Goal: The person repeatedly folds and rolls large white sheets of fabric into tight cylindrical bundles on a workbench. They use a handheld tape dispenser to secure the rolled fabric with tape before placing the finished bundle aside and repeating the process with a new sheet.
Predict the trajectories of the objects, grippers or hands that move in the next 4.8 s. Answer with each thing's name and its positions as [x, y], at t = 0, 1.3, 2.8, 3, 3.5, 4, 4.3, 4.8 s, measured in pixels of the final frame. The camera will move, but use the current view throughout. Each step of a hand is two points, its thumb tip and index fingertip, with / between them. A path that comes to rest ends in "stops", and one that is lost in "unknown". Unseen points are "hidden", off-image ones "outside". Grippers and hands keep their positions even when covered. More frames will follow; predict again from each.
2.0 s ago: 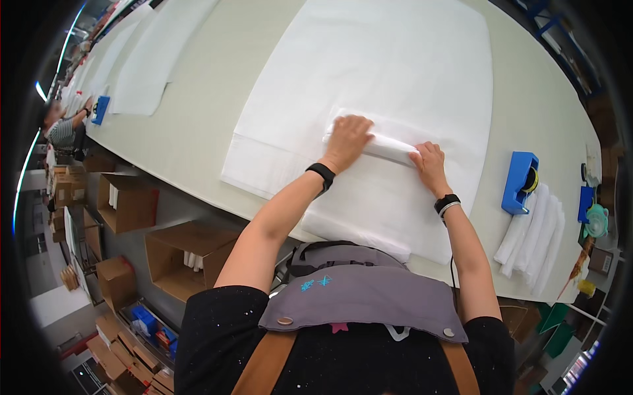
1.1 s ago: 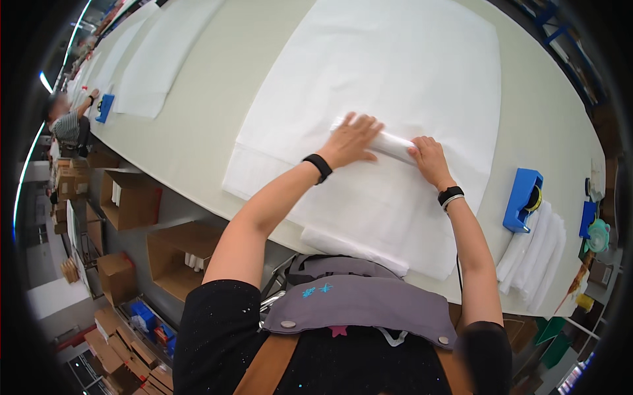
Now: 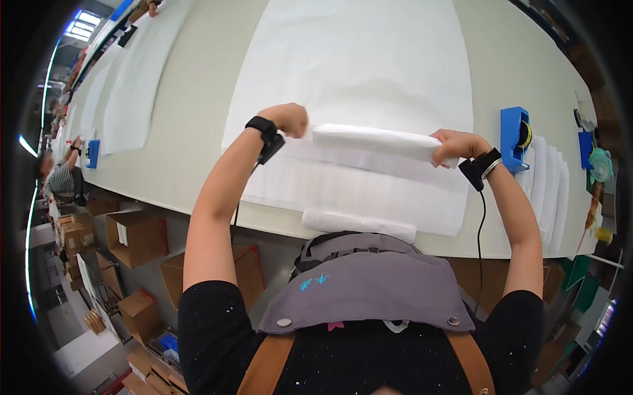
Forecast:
rolled white sheet: [381, 141] [352, 186] [370, 190] [374, 188] [363, 185] [353, 179] [355, 176] [354, 186]
left hand: [291, 135]/[296, 133] [364, 200]/[364, 184] [384, 207]/[376, 191] [389, 203]/[379, 188] [379, 205]/[372, 178] [370, 197]/[360, 171] [372, 196]/[363, 169] [368, 206]/[370, 176]
right hand: [437, 165]/[430, 160] [505, 188]/[500, 185] [511, 166]/[521, 166] [494, 171]/[501, 167] [379, 189]/[384, 175] [363, 186]/[371, 177] [364, 182]/[374, 176] [366, 187]/[376, 178]

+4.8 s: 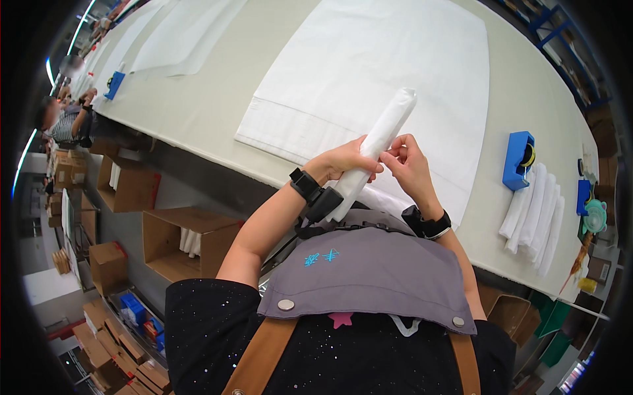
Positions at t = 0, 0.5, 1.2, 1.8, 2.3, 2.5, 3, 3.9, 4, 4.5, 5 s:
rolled white sheet: [372, 151] [382, 157] [401, 168] [431, 167] [420, 193] [435, 198] [556, 229] [551, 221] [550, 220] [547, 216] [547, 216]
thin white sheet: [384, 69] [384, 69] [384, 69] [384, 69] [384, 69] [384, 69] [384, 69] [384, 69] [384, 69] [385, 70] [382, 90]
left hand: [383, 170]/[387, 149] [386, 172]/[395, 167] [349, 199]/[356, 181] [372, 128]/[382, 134] [392, 144]/[390, 147] [402, 137]/[406, 130] [389, 148]/[387, 144] [340, 168]/[338, 164] [328, 165]/[326, 162] [314, 143]/[314, 135] [379, 142]/[381, 137]
right hand: [384, 153]/[394, 149] [390, 159]/[384, 156] [461, 140]/[458, 136] [494, 180]/[494, 174] [484, 231]/[504, 203] [446, 250]/[457, 220] [544, 251]/[559, 252] [431, 147]/[432, 136] [422, 142]/[423, 131] [391, 130]/[399, 121] [396, 124]/[402, 126]

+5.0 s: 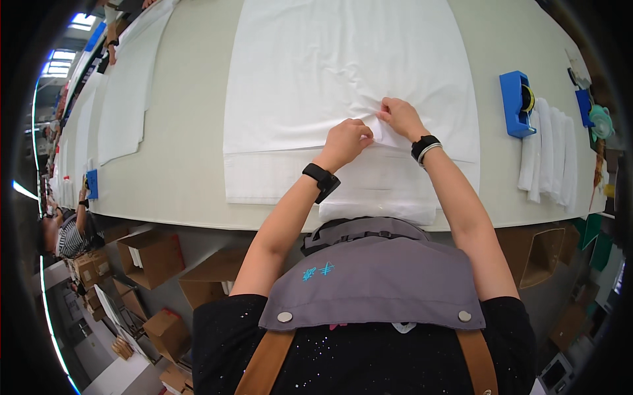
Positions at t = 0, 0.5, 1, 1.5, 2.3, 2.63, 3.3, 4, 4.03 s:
thin white sheet: [348, 69] [347, 44] [346, 36] [351, 24] [357, 35] [352, 18] [355, 97] [353, 84] [353, 89]
left hand: [369, 143]/[369, 136] [371, 123]/[358, 115] [289, 111]/[284, 106] [293, 64]/[283, 52] [279, 74]/[277, 65] [284, 42]/[277, 38] [264, 162]/[270, 128] [269, 141]/[270, 127] [268, 149]/[270, 134]
right hand: [379, 114]/[386, 112] [414, 129]/[410, 117] [447, 109]/[445, 101] [445, 69]/[443, 57] [450, 71]/[449, 62] [452, 55]/[444, 42] [474, 151]/[464, 142] [469, 124]/[462, 114] [470, 131]/[463, 121]

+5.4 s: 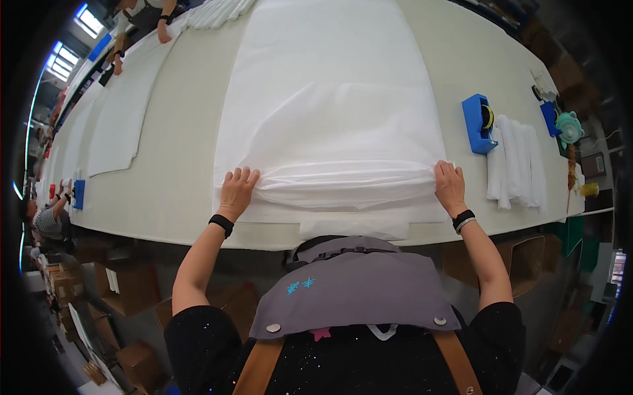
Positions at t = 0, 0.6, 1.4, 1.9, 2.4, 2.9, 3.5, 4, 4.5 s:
thin white sheet: [344, 158] [343, 157] [342, 162] [331, 160] [331, 163] [336, 168] [336, 171] [339, 166] [367, 159]
left hand: [247, 187]/[252, 180] [255, 176]/[262, 170] [248, 189]/[250, 180] [261, 178]/[247, 178] [239, 153]/[236, 161] [229, 188]/[230, 194] [249, 194]/[251, 196] [271, 177]/[273, 168] [329, 179]/[342, 163]
right hand: [442, 180]/[437, 169] [443, 179]/[434, 166] [440, 176]/[434, 167] [429, 162]/[419, 128] [298, 184]/[297, 155] [302, 181]/[302, 155] [302, 180]/[302, 154] [302, 183]/[301, 156] [352, 188]/[346, 172]

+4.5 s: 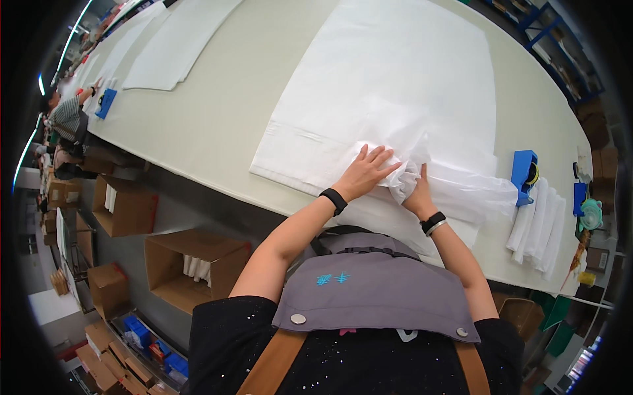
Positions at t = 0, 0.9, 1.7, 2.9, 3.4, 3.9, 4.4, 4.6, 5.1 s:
thin white sheet: [420, 168] [425, 169] [420, 188] [424, 191] [423, 192] [426, 191] [417, 180] [412, 175] [409, 176]
left hand: [379, 173]/[398, 163] [395, 186]/[414, 183] [401, 186]/[414, 173] [401, 221]/[418, 184] [399, 221]/[416, 184] [400, 219]/[417, 183] [398, 219]/[412, 183] [402, 218]/[410, 185] [416, 221]/[427, 183]
right hand: [395, 189]/[395, 172] [394, 127]/[392, 109] [436, 182]/[445, 165] [464, 193]/[465, 180] [479, 234]/[468, 234] [479, 217]/[480, 215] [454, 194]/[464, 182] [424, 194]/[422, 182] [422, 198]/[416, 178]

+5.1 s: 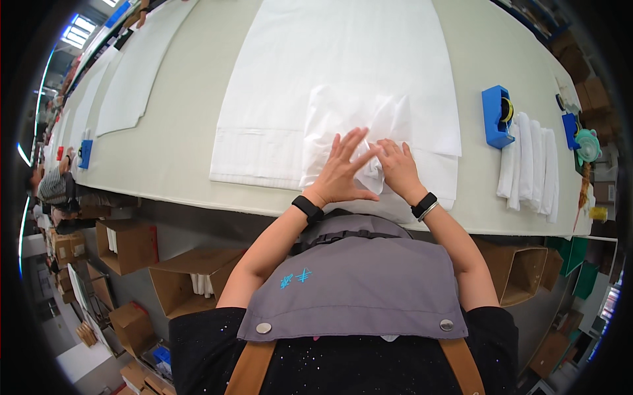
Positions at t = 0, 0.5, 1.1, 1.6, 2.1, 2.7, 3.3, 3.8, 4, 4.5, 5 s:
thin white sheet: [361, 143] [362, 144] [357, 144] [361, 140] [355, 138] [360, 136] [364, 139] [353, 135] [359, 135] stops
left hand: [378, 188]/[377, 144] [370, 182]/[370, 150] [360, 160]/[368, 149] [368, 157]/[363, 149] [332, 175]/[347, 147] [367, 159]/[375, 137] [358, 159]/[360, 137] [327, 132]/[323, 126] [367, 152]/[363, 133] [337, 147]/[323, 135] [372, 122]/[358, 110]
right hand: [385, 162]/[372, 144] [372, 137]/[366, 117] [376, 133]/[368, 114] [383, 170]/[361, 142] [376, 150]/[365, 144] [373, 142]/[369, 143] [382, 159]/[377, 137] [384, 143]/[383, 141] [384, 141]/[384, 141] [367, 145]/[366, 132] [369, 144]/[366, 133]

